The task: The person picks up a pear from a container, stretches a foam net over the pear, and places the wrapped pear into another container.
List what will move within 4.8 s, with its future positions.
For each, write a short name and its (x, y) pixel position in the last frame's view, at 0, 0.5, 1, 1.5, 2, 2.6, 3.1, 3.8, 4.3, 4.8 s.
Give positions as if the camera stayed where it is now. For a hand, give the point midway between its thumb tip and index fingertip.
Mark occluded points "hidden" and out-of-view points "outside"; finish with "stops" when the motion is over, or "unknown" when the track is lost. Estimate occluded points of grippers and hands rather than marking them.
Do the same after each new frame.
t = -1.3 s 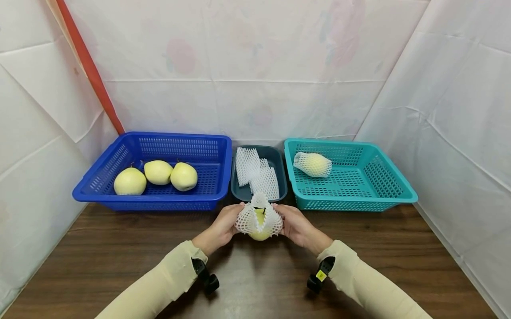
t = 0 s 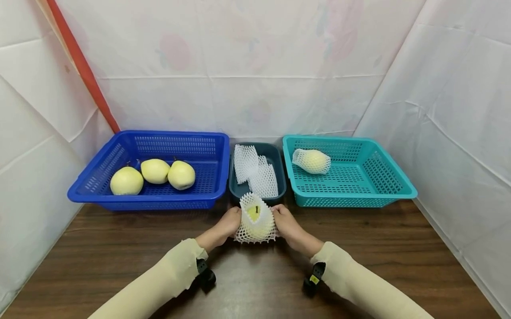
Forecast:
yellow pear: (257, 222) (260, 211) (263, 214) (264, 215) (265, 212) (289, 182) (321, 152) (312, 166) (308, 174) (308, 178)
white foam net: (256, 220) (259, 210) (262, 212) (262, 212) (262, 209) (286, 178) (317, 150) (308, 164) (305, 173) (305, 177)
left hand: (239, 214) (245, 202) (254, 205) (256, 209) (257, 213) (248, 210) (213, 186) (177, 156) (167, 160) (173, 167)
right hand: (263, 211) (263, 200) (262, 201) (262, 210) (257, 211) (280, 182) (311, 154) (306, 167) (303, 174) (302, 179)

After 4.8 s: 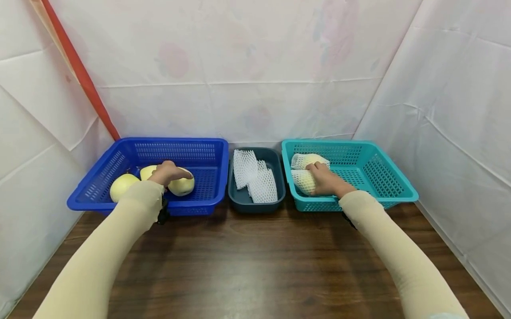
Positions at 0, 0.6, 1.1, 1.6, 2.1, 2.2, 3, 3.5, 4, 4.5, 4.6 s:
yellow pear: (181, 182) (185, 181) (185, 179) (190, 169) (218, 179) (224, 184) (257, 207) (258, 214) (257, 221) (257, 227) (257, 228)
left hand: (173, 172) (176, 174) (177, 173) (184, 164) (212, 177) (219, 182) (253, 207) (253, 214) (251, 222) (251, 230) (250, 231)
right hand: (301, 182) (301, 177) (296, 193) (297, 204) (294, 200) (291, 197) (250, 202) (252, 212) (250, 222) (249, 228) (249, 229)

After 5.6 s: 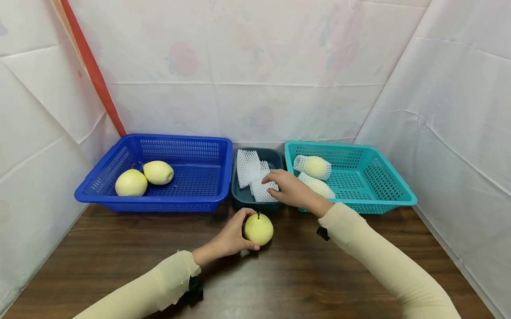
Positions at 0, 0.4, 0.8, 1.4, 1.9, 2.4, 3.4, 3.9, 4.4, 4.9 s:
white foam net: (263, 187) (261, 186) (260, 184) (269, 177) (275, 180) (279, 188) (273, 198) (268, 201) (272, 210) (264, 198)
left hand: (251, 231) (251, 232) (251, 232) (251, 232) (251, 231) (250, 218) (239, 188) (244, 187) (249, 192) (247, 190)
right hand: (258, 190) (257, 193) (257, 193) (262, 172) (268, 170) (274, 174) (274, 185) (275, 181) (261, 194) (268, 189)

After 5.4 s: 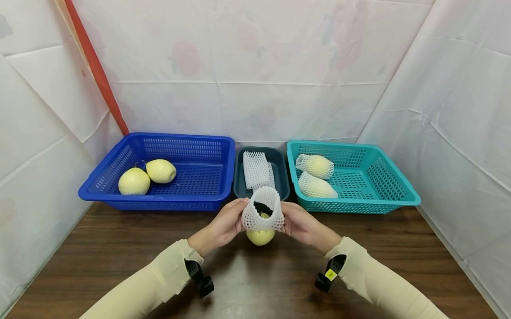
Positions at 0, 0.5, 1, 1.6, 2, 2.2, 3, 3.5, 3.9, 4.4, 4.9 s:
yellow pear: (260, 229) (260, 229) (260, 229) (262, 227) (261, 223) (261, 213) (260, 206) (261, 205) (259, 205) (262, 206) (264, 208)
white foam net: (263, 210) (261, 220) (262, 222) (263, 223) (261, 218) (259, 207) (259, 202) (262, 200) (259, 201) (262, 203) (263, 203)
left hand: (244, 201) (240, 211) (241, 216) (239, 218) (243, 214) (246, 204) (245, 202) (247, 199) (247, 201) (250, 202) (251, 206)
right hand: (262, 206) (264, 213) (266, 215) (269, 218) (263, 211) (264, 201) (264, 200) (265, 204) (265, 205) (259, 200) (255, 208)

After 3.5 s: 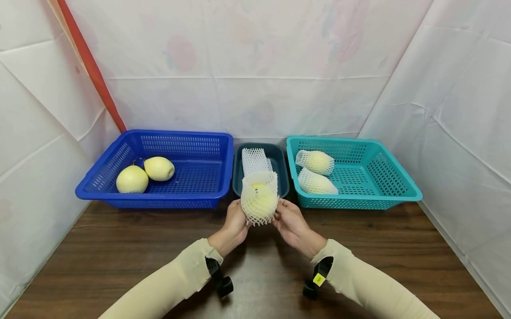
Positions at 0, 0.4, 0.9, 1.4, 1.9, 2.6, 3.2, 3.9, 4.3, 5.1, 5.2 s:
yellow pear: (259, 203) (257, 204) (260, 205) (262, 206) (282, 184) (349, 139) (355, 153) (351, 177) (351, 178) (362, 184) (362, 184)
white foam net: (259, 198) (256, 200) (259, 203) (261, 203) (280, 181) (345, 135) (351, 151) (347, 175) (348, 176) (362, 183) (362, 183)
left hand: (246, 196) (246, 199) (249, 200) (250, 204) (242, 192) (215, 195) stops
right hand: (264, 202) (264, 203) (258, 198) (254, 206) (275, 184) (340, 142) (354, 155) (348, 178) (348, 179) (332, 171) (325, 177)

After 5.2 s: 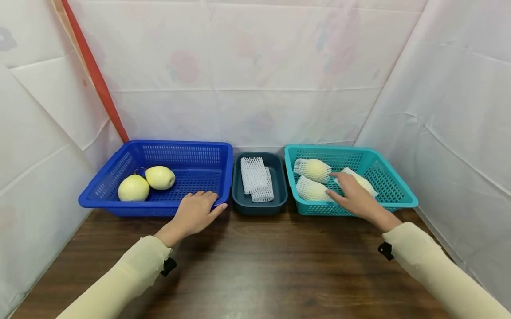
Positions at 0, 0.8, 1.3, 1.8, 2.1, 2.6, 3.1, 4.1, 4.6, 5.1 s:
yellow pear: (133, 189) (133, 189) (133, 189) (135, 188) (136, 188) (136, 189) (137, 188) (157, 161) (205, 168) (250, 178)
left hand: (215, 203) (215, 203) (213, 200) (155, 171) (130, 174) (129, 185) (129, 185) (152, 159) (201, 167) (245, 178)
right hand: (321, 183) (304, 206) (304, 207) (303, 206) (304, 206) (303, 205) (303, 206) (305, 194) (279, 176) (245, 173)

